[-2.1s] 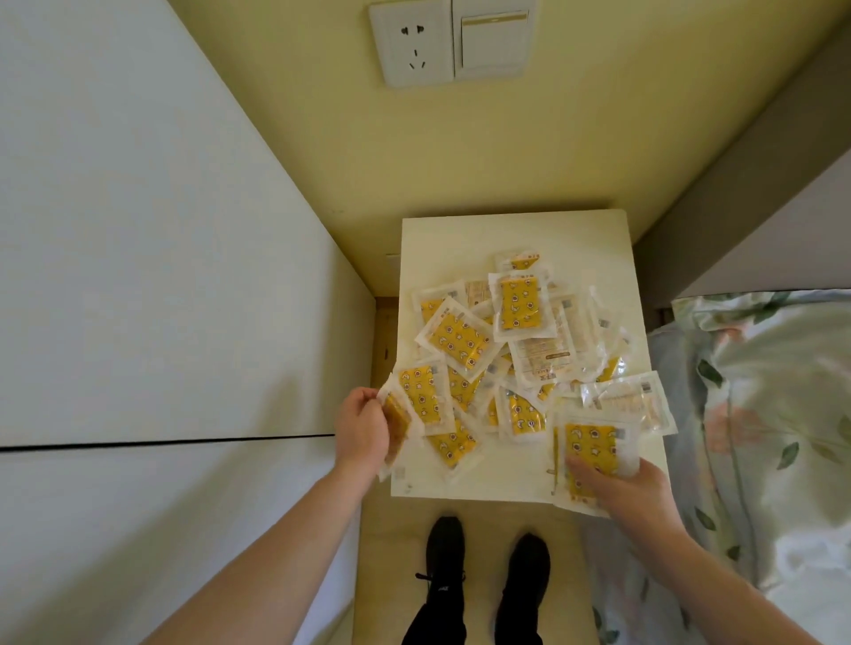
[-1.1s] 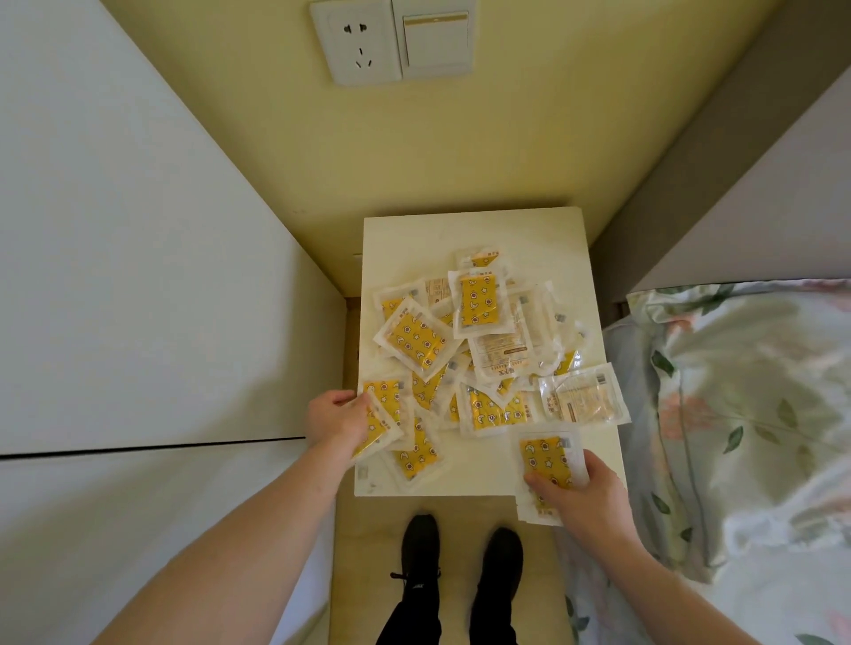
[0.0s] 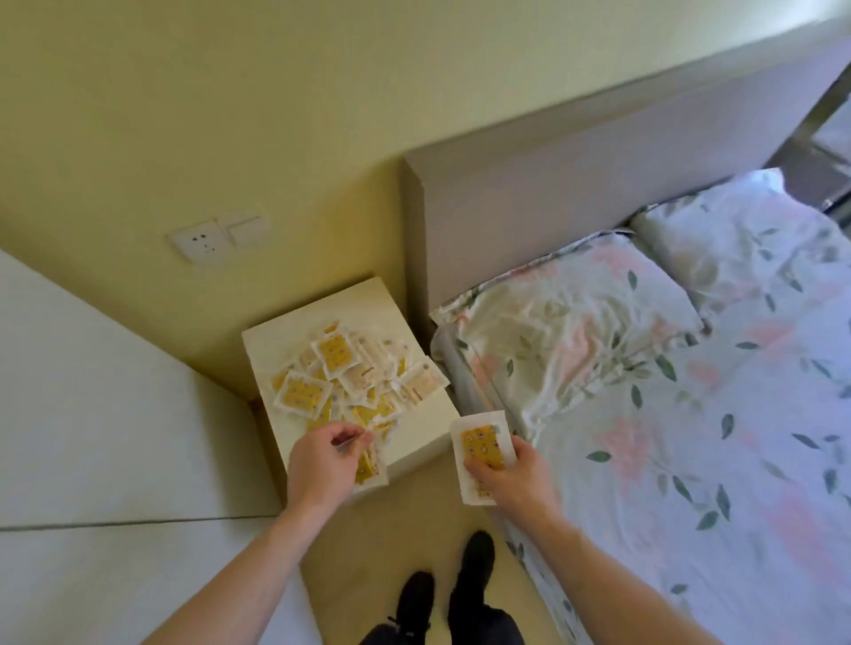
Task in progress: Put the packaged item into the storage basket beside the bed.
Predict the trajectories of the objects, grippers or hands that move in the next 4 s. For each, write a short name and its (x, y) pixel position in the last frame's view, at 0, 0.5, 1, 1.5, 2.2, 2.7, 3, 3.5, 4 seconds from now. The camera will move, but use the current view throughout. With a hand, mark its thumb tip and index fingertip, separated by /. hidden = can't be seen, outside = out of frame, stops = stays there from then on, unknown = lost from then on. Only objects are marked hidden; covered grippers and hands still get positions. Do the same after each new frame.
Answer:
small stack of yellow packets: (483, 455) outside outside hidden hidden hidden hidden hidden hidden
yellow packet in clear wrapper: (366, 467) (562, 569) outside outside hidden hidden hidden hidden hidden
yellow packet in clear wrapper: (368, 440) (632, 577) outside hidden hidden hidden hidden hidden hidden
left hand: (374, 432)/(370, 441) (586, 536)/(579, 538) outside outside unknown
right hand: (467, 462)/(482, 449) (694, 641)/(721, 621) outside unknown

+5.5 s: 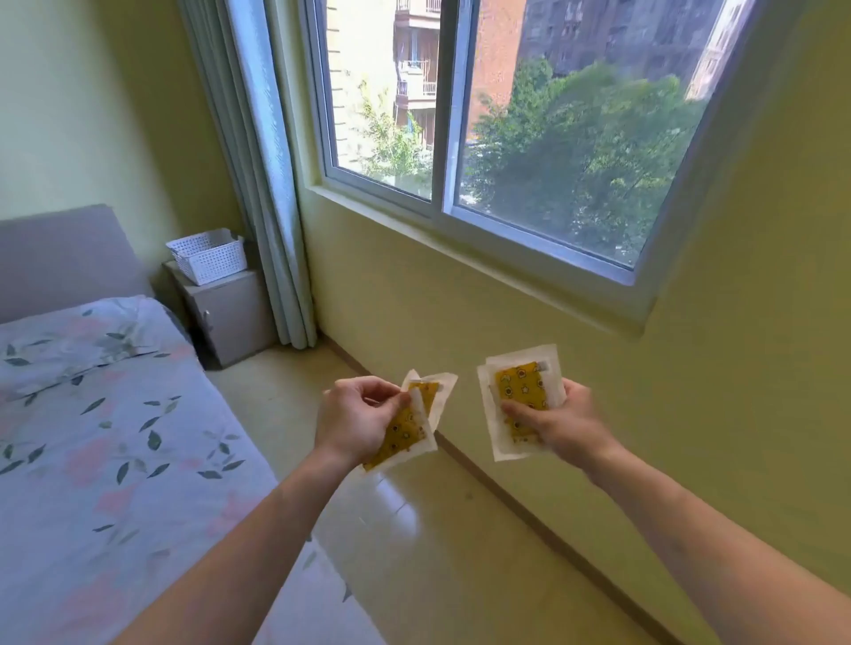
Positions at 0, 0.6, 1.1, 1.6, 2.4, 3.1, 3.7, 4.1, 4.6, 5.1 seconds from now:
small stack of yellow packets: (523, 399) (430, 292) (323, 253) (291, 218) (232, 204) (226, 216) (222, 249) (222, 256) stops
yellow packet in clear wrapper: (396, 434) (367, 322) (262, 272) (238, 219) (174, 199) (164, 196) (164, 210) (169, 218) (169, 216) (182, 212)
yellow packet in clear wrapper: (425, 396) (363, 309) (257, 268) (237, 220) (176, 208) (166, 213) (171, 231) (179, 238) (179, 236) (193, 229)
left hand: (411, 391)/(402, 397) (357, 297)/(355, 302) (252, 252)/(249, 256) (231, 206)/(230, 210) (170, 194)/(168, 194) (160, 196)/(161, 196) (163, 212)/(163, 213) (168, 219)/(167, 221) (168, 216)/(168, 219) (180, 210)/(181, 214)
right hand: (501, 408)/(513, 393) (423, 283)/(425, 279) (315, 242)/(319, 241) (280, 204)/(284, 205) (219, 190)/(223, 192) (211, 202)/(217, 205) (210, 233)/(217, 237) (215, 236)/(220, 240) (211, 239)/(218, 242) (196, 220)/(198, 224)

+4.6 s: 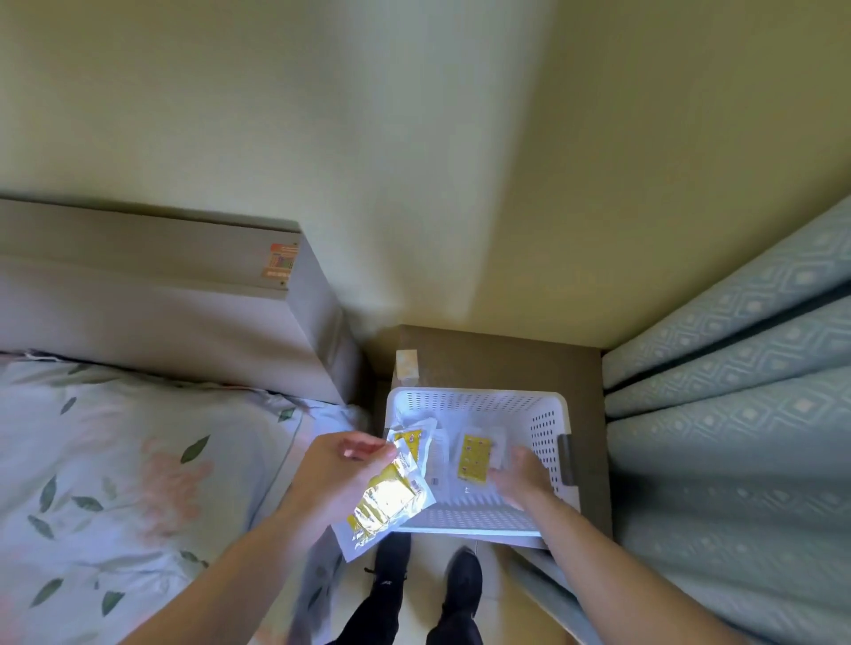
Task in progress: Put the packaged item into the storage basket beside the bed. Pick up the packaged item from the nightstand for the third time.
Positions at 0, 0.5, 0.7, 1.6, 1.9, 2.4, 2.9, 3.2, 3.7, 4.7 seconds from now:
yellow packet in clear wrapper: (383, 501) (429, 523) (422, 517) (443, 470) (437, 461) (442, 474) (426, 583) hidden hidden hidden
yellow packet in clear wrapper: (411, 444) (456, 458) (483, 461) (475, 465) (475, 465) (475, 465) (475, 465) hidden hidden hidden
left hand: (398, 444)/(392, 450) (444, 458)/(438, 463) (431, 454)/(426, 459) (417, 429)/(417, 430) (417, 438)/(427, 418) (413, 459)/(431, 433) (346, 604)/(379, 566) outside unknown
right hand: (489, 470)/(507, 457) (476, 479)/(476, 469) (501, 464)/(496, 469) (522, 469)/(521, 447) (522, 471)/(519, 448) (523, 486)/(510, 458) (520, 593)/(494, 540) outside unknown

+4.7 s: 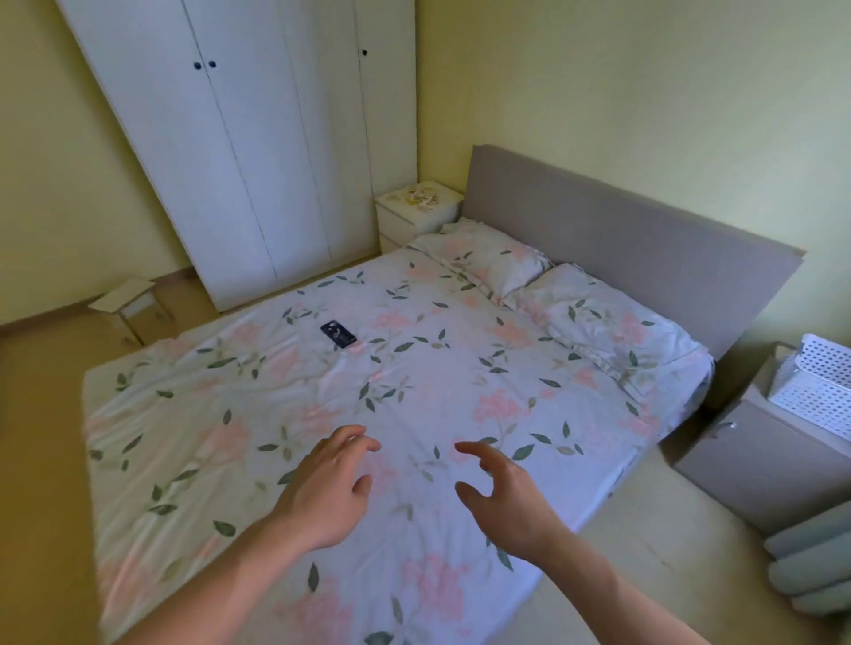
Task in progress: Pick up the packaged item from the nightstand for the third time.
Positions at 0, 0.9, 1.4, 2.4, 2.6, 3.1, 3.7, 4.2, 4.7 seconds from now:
left hand: (365, 471)/(375, 442) outside outside outside outside outside (118, 129)/(129, 125) (203, 120)/(212, 118) (281, 125)/(290, 124)
right hand: (456, 479)/(453, 442) (13, 493)/(47, 449) outside outside outside (22, 180)/(38, 172) (144, 142)/(157, 137) (217, 127)/(229, 124) (287, 129)/(298, 127)

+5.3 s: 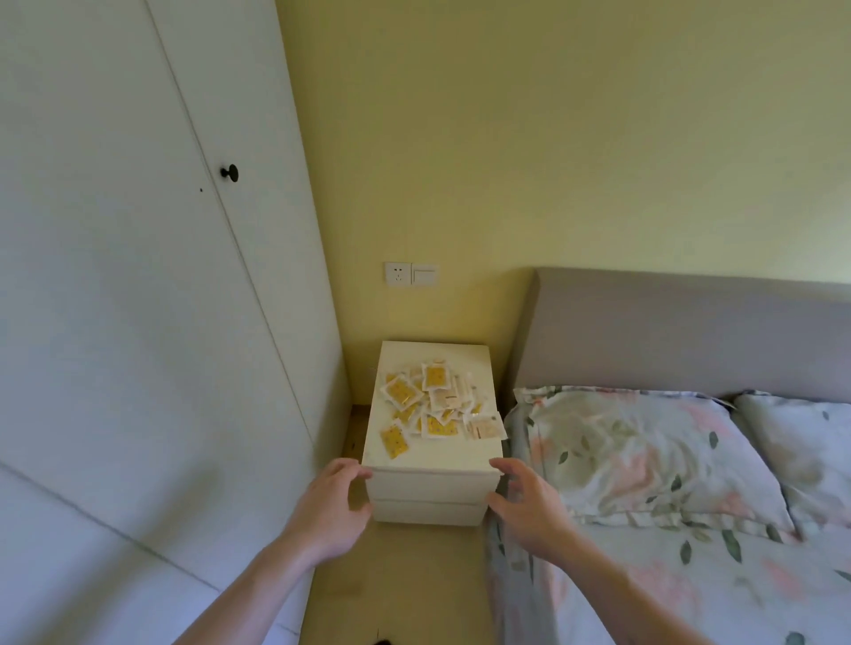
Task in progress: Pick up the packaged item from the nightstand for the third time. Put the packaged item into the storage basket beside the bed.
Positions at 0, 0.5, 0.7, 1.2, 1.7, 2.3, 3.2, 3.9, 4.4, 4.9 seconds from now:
yellow packet in clear wrapper: (395, 440) (395, 440) (395, 440) (395, 440) (399, 446) (398, 445) (398, 395) (388, 398) (385, 379) (424, 380)
yellow packet in clear wrapper: (400, 391) (400, 391) (400, 391) (400, 391) (400, 391) (400, 391) (400, 391) (404, 391) (401, 371) (443, 375)
packet with white label side up: (485, 427) (485, 427) (485, 427) (485, 427) (483, 428) (483, 430) (441, 377) (438, 383) (454, 374) (495, 411)
yellow packet in clear wrapper: (435, 376) (435, 376) (435, 376) (435, 376) (435, 376) (435, 376) (435, 376) (431, 368) (448, 357) (495, 385)
left hand: (371, 499)/(372, 470) (391, 415)/(393, 402) (392, 411)/(390, 402) (393, 419)/(386, 409) (403, 437)/(390, 424) (396, 437)/(387, 426) (393, 376)/(389, 376) (387, 378)/(384, 382) (392, 359)/(385, 365) (440, 361)/(426, 365)
right hand: (488, 491)/(490, 458) (497, 410)/(504, 397) (504, 395)/(508, 386) (490, 401)/(499, 397) (480, 422)/(499, 419) (489, 426)/(496, 425) (439, 353)/(449, 355) (440, 361)/(442, 365) (456, 352)/(459, 358) (506, 388)/(505, 393)

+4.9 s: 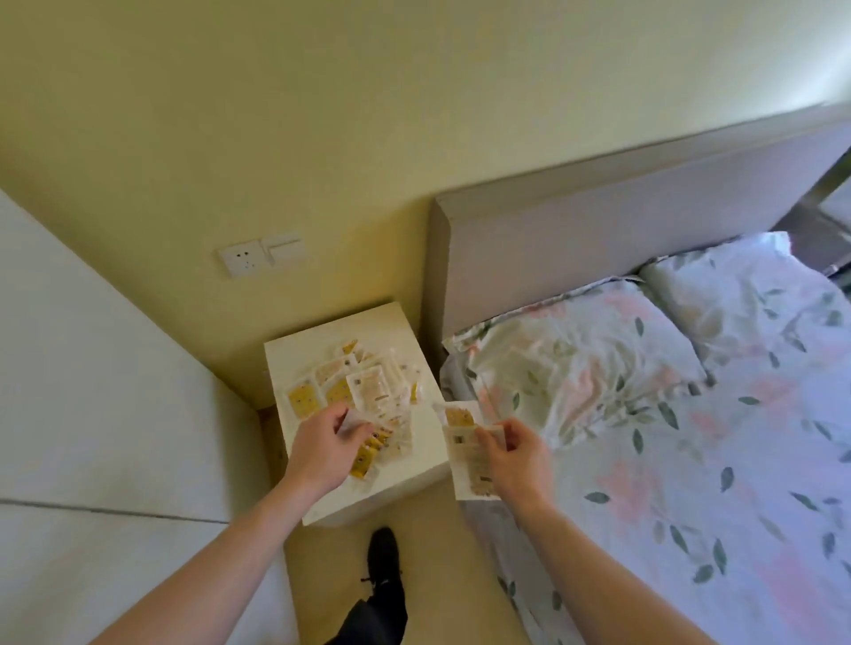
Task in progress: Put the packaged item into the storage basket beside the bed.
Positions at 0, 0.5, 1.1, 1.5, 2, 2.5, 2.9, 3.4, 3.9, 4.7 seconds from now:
yellow packet in clear wrapper: (362, 456) outside outside hidden hidden hidden hidden hidden hidden hidden
yellow packet in clear wrapper: (386, 438) outside outside hidden hidden hidden hidden hidden hidden hidden
packet with white label side up: (475, 463) outside outside hidden hidden hidden hidden hidden hidden hidden
yellow packet in clear wrapper: (460, 419) (724, 627) outside hidden hidden hidden hidden hidden hidden hidden
left hand: (374, 422)/(357, 440) (659, 616)/(644, 618) outside unknown
right hand: (481, 429)/(483, 440) outside outside unknown

